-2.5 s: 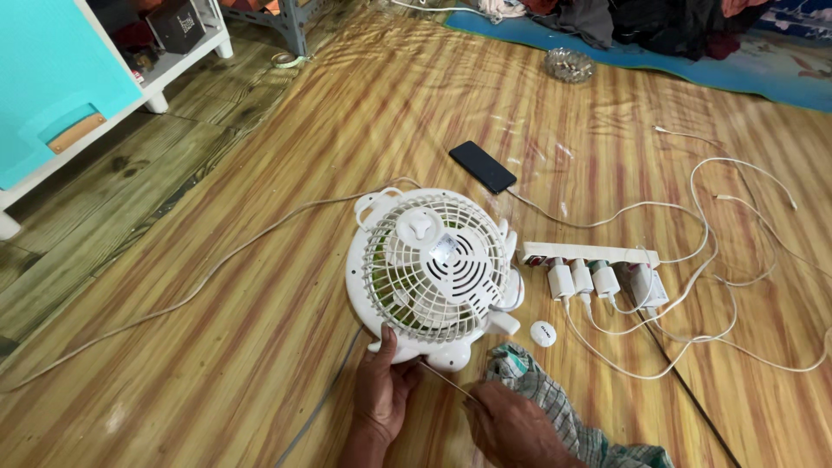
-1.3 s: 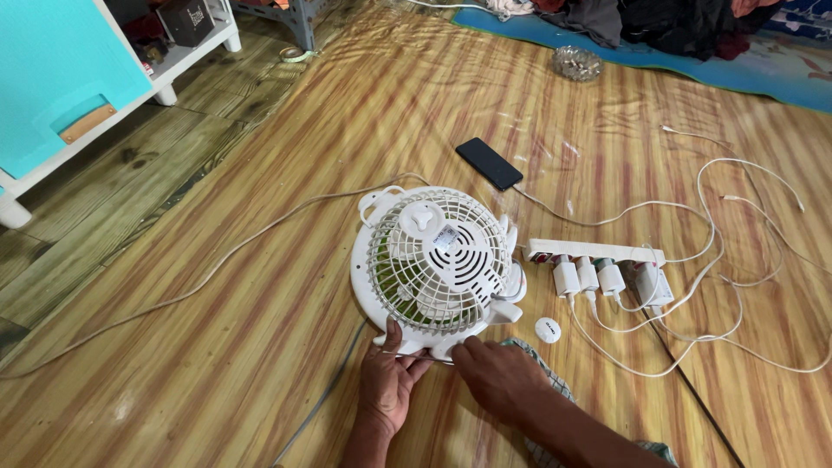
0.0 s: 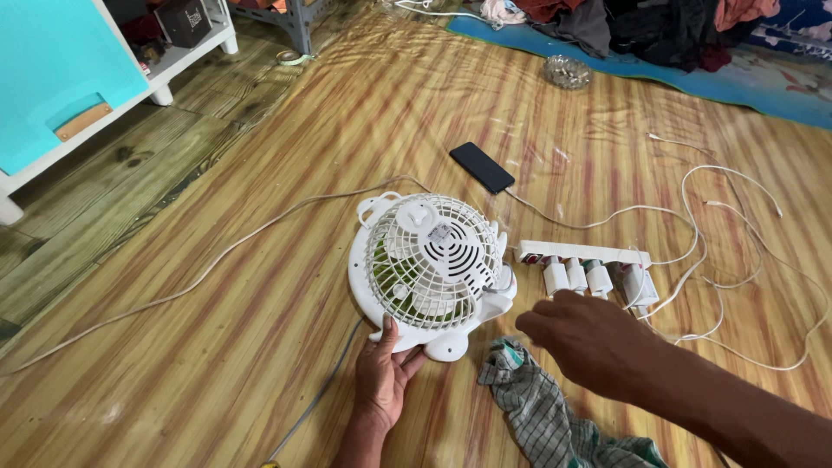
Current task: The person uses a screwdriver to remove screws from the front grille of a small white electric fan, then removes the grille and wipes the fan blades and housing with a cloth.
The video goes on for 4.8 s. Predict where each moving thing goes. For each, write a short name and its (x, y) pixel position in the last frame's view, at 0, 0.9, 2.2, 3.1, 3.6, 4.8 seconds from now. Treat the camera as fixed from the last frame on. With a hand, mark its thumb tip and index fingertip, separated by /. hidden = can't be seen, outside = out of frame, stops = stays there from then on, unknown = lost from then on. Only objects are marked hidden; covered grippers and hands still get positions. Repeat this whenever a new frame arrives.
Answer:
thin metal-shaft screwdriver: (523, 335) (483, 338) (477, 361) (487, 366) (501, 370) (481, 365)
right hand: (548, 343)/(536, 333) (533, 341)/(513, 336) (509, 393)/(485, 368) (516, 398)/(507, 370) (522, 403)/(516, 378) (518, 390)/(496, 376)

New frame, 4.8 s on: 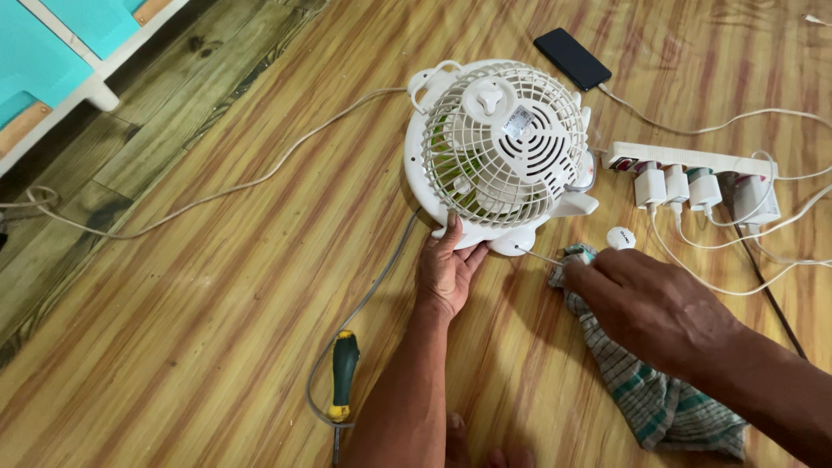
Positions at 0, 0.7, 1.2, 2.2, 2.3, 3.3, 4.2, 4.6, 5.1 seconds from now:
small white electric fan: (498, 152) (495, 153) (492, 154) (505, 179) (506, 177) (505, 171) (507, 176) (508, 177) (514, 174)
thin metal-shaft screwdriver: (551, 261) (549, 251) (548, 249) (544, 244) (546, 243) (523, 240) (529, 241) (538, 243) (537, 249)
left hand: (451, 217)/(461, 205) (450, 216)/(461, 207) (449, 215)/(461, 208) (457, 214)/(473, 223) (460, 215)/(475, 227) (515, 253)/(513, 244) (530, 257)/(522, 251) stops
right hand: (590, 288)/(566, 273) (578, 256)/(556, 226) (607, 275)/(580, 258) (592, 248)/(567, 239) (594, 245)/(566, 234) (546, 250)/(540, 235) (556, 240)/(536, 230) (568, 246)/(556, 232) (563, 242)/(561, 234)

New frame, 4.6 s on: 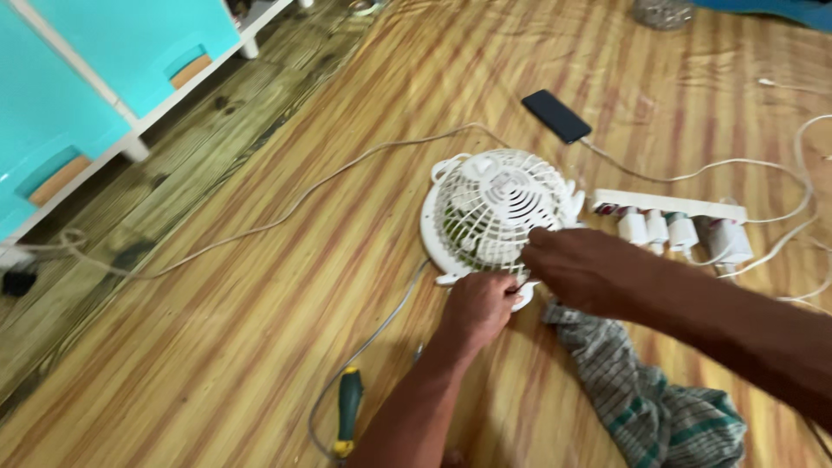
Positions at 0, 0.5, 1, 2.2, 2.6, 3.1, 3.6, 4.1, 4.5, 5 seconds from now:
right hand: (552, 282)/(541, 270) (547, 279)/(546, 272) (548, 283)/(540, 271) (559, 286)/(590, 287) (563, 281)/(581, 282) (547, 288)/(577, 280) (562, 285)/(562, 272) (527, 286)/(512, 264) (554, 292)/(536, 275) (557, 284)/(544, 273)

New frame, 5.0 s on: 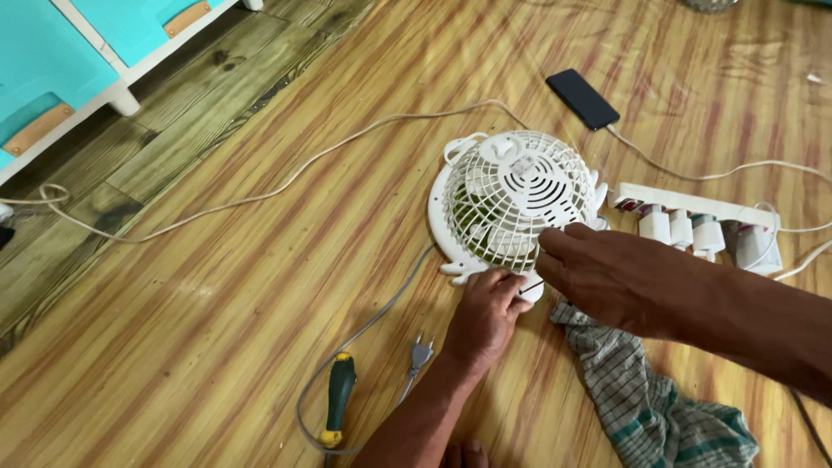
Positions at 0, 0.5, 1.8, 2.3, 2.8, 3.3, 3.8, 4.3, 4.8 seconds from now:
left hand: (529, 305)/(527, 277) (522, 298)/(523, 290) stops
right hand: (579, 289)/(564, 275) (566, 292)/(553, 272) (564, 286)/(564, 259) (562, 268)/(552, 261) (566, 270)/(546, 261) (557, 278)/(540, 266) (571, 269)/(550, 263) (549, 276)/(549, 267) (561, 276)/(550, 266)

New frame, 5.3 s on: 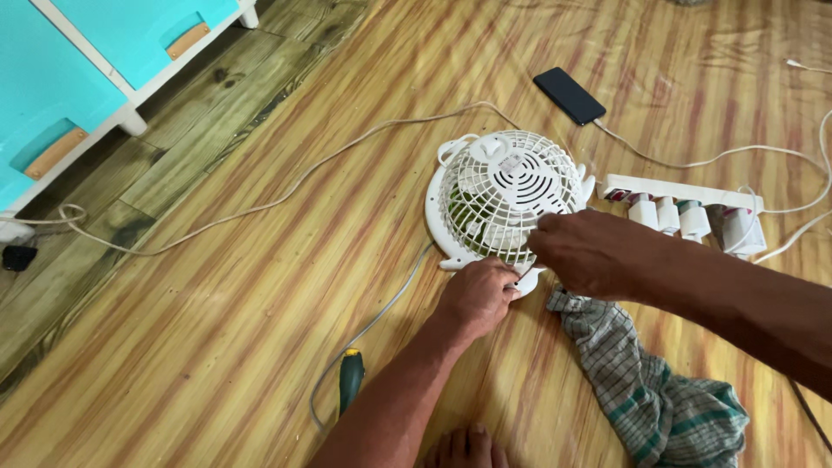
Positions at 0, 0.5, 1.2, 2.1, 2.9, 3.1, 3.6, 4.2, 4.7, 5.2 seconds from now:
thin metal-shaft screwdriver: (529, 268) (521, 274) (527, 275) (615, 249) (592, 242) (590, 240) (580, 244) (559, 247) (554, 248) (533, 262)
left hand: (515, 294)/(514, 287) (525, 288)/(513, 284) (520, 289)/(516, 286) (473, 285)/(463, 259) (539, 263)/(524, 257) (536, 262)/(515, 253) (515, 254)/(485, 236) (505, 256)/(487, 235) stops
right hand: (547, 267)/(548, 262) (549, 276)/(552, 262) (553, 265)/(558, 266) (648, 245)/(649, 248) (612, 240)/(606, 236) (611, 238)/(610, 237) (601, 245)/(602, 241) (590, 245)/(572, 238) (578, 251)/(578, 243) (579, 273)/(565, 267)

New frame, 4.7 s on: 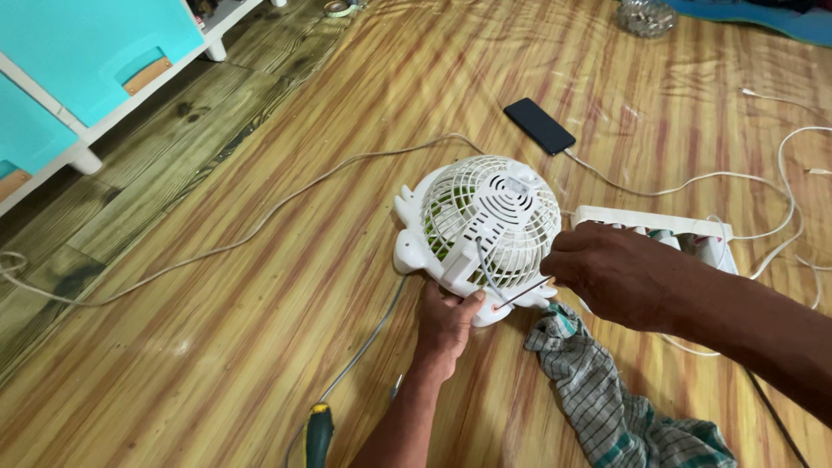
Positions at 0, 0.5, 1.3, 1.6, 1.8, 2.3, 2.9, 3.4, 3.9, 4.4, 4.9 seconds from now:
thin metal-shaft screwdriver: (533, 287) (512, 302) (503, 306) (508, 306) (505, 309) (510, 298) (531, 299) (558, 279) (543, 290) (531, 293) (518, 298)
left hand: (482, 295)/(459, 270) (481, 295)/(458, 270) (480, 296)/(451, 273) (483, 295)/(460, 271) (481, 296)/(453, 271) (480, 296)/(453, 268) (468, 298)/(450, 268) (427, 310)/(414, 319) (505, 315)/(504, 313) (492, 318)/(493, 318) (494, 321)/(491, 330)
right hand: (558, 291)/(558, 281) (561, 313)/(546, 306) (537, 321)/(551, 300) (547, 315)/(549, 297) (536, 331)/(548, 312) (546, 306)/(553, 294) (568, 287)/(564, 290) (592, 279)/(595, 277) (583, 288)/(571, 284) (577, 290)/(559, 284) (551, 304)/(543, 292)

